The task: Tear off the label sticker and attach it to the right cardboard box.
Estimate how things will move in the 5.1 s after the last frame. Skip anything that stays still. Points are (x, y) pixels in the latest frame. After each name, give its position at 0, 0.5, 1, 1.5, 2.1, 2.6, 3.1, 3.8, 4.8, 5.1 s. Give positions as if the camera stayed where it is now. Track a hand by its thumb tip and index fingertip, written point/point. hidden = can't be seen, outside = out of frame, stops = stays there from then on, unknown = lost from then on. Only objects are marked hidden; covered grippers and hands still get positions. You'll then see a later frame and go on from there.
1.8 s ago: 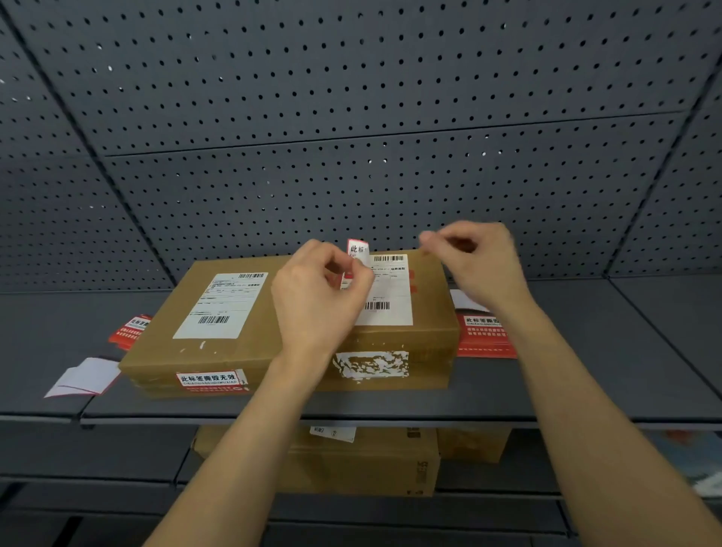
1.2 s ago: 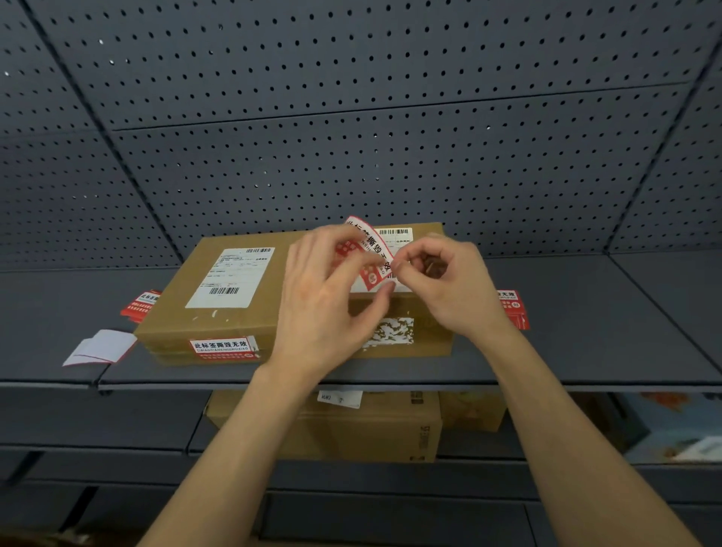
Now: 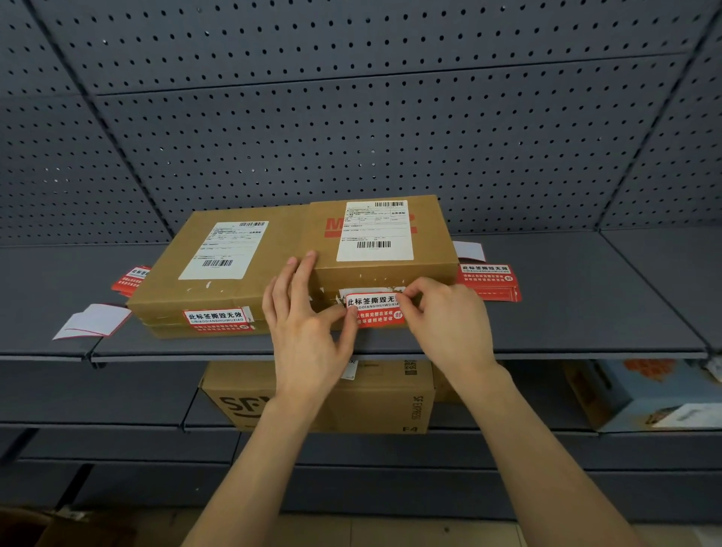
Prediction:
left hand: (356, 307)/(349, 311) (353, 299)/(346, 306) (353, 298)/(346, 305) (356, 298)/(327, 309) (376, 301)/(327, 254) (350, 290)/(327, 250) (364, 309)/(326, 253) (345, 290)/(328, 251) (350, 295)/(330, 252) (342, 276)/(331, 253)
right hand: (394, 292)/(406, 292) (398, 284)/(410, 287) (399, 285)/(414, 290) (399, 284)/(445, 246) (386, 301)/(433, 241) (404, 284)/(434, 241) (398, 307)/(431, 244) (409, 282)/(432, 243) stops

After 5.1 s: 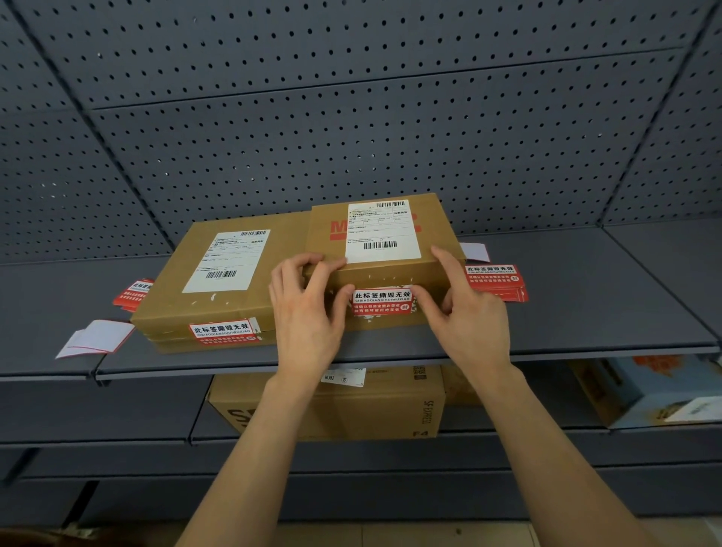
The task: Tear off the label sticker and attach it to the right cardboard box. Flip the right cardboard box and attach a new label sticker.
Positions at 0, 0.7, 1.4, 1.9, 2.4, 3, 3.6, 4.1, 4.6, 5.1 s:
cardboard box with red MAKEUP print: (384, 258) (384, 258) (384, 258) (383, 230) (375, 276) (375, 276) (375, 275) stops
red and white label sticker: (382, 302) (382, 302) (382, 302) (379, 210) hidden hidden hidden hidden hidden hidden
red and white label sticker: hidden hidden hidden hidden (479, 281) (479, 281) (477, 280) (448, 198) (358, 191) (386, 183)
left hand: (348, 283)/(336, 260) (352, 286)/(335, 257) (375, 311)/(336, 257) (338, 262)/(274, 230) (327, 241)/(307, 216) (329, 252)/(326, 239) (330, 250)/(329, 238) (428, 214)/(446, 198) (379, 216)/(372, 188) (398, 206)/(395, 194)
right hand: (417, 288)/(439, 250) (418, 287)/(442, 247) (398, 309)/(438, 245) (479, 251)/(482, 229) (468, 242)/(470, 233) (487, 295)/(487, 282) (478, 291)/(481, 280) (458, 212)/(465, 213) (420, 205)/(415, 203) (409, 204)/(402, 201)

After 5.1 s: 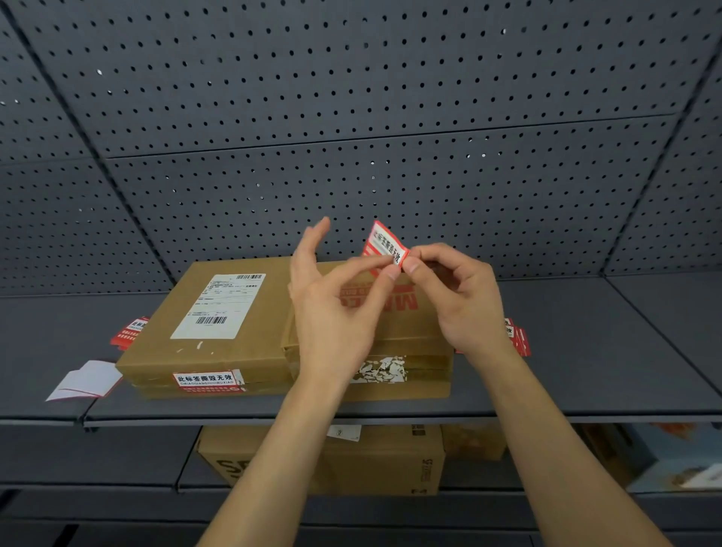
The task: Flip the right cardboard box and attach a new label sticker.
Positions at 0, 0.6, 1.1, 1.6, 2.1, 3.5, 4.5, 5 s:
red and white label sticker: (384, 247) (399, 258) (399, 258) (359, 256) (344, 283) (369, 389) (372, 380) (371, 379)
white sticker backing paper: hidden hidden (408, 242) (453, 248) (466, 303) stops
left hand: (396, 267)/(393, 255) (389, 267)/(395, 277) (380, 259)/(389, 272) (323, 254)/(336, 266) (322, 268)/(330, 282) (350, 372)/(345, 370) stops
right hand: (407, 263)/(399, 262) (400, 272)/(395, 276) (406, 270)/(406, 276) (485, 244)/(489, 234) (463, 260)/(463, 261) (395, 376)/(393, 385) (397, 364)/(400, 373) (394, 362)/(398, 374)

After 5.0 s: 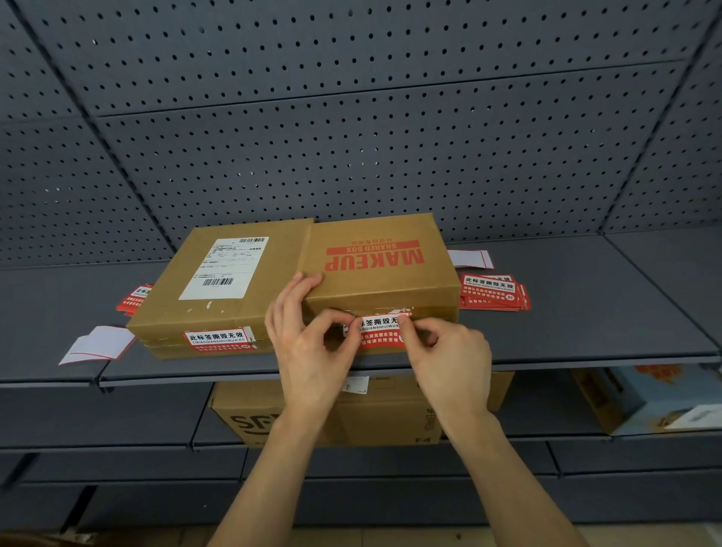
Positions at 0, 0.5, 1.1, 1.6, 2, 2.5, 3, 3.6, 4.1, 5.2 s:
left hand: (359, 323)/(349, 323) (360, 322)/(351, 324) (363, 324)/(346, 319) (365, 316)/(345, 320) (362, 316)/(335, 314) (346, 314)/(324, 306) (382, 335)/(321, 278) (346, 334)/(318, 278) (339, 315)/(319, 275) (354, 333)/(314, 275)
right hand: (401, 315)/(405, 328) (392, 316)/(433, 325) (388, 314)/(434, 268) (379, 312)/(435, 268) (384, 311)/(434, 270) (408, 311)/(436, 268) (401, 337)/(443, 264) (411, 323)/(444, 271) (412, 309)/(442, 273) (410, 325)/(442, 274)

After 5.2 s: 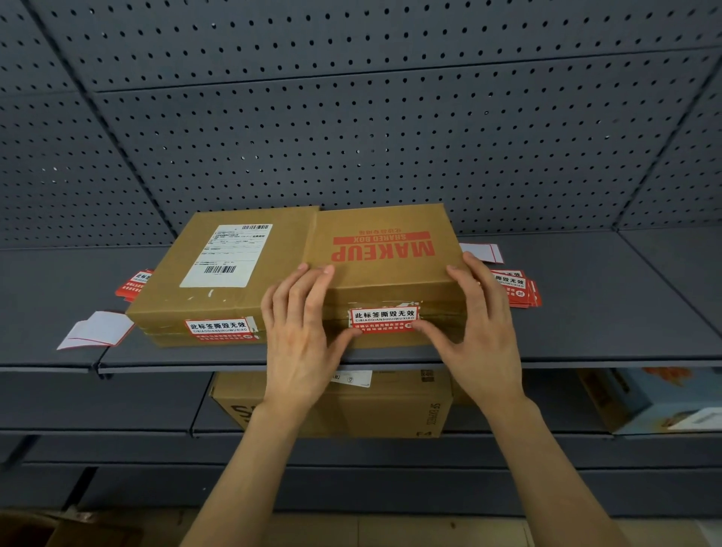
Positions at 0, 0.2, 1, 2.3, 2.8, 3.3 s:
left hand: (360, 326)/(320, 266) (352, 311)/(326, 270) (394, 302)/(330, 263) (351, 319)/(281, 275) (336, 248)/(317, 217) (332, 243)/(320, 237)
right hand: (417, 320)/(453, 268) (420, 311)/(453, 269) (408, 305)/(454, 268) (429, 315)/(464, 297) (470, 241)/(484, 198) (432, 248)/(465, 210)

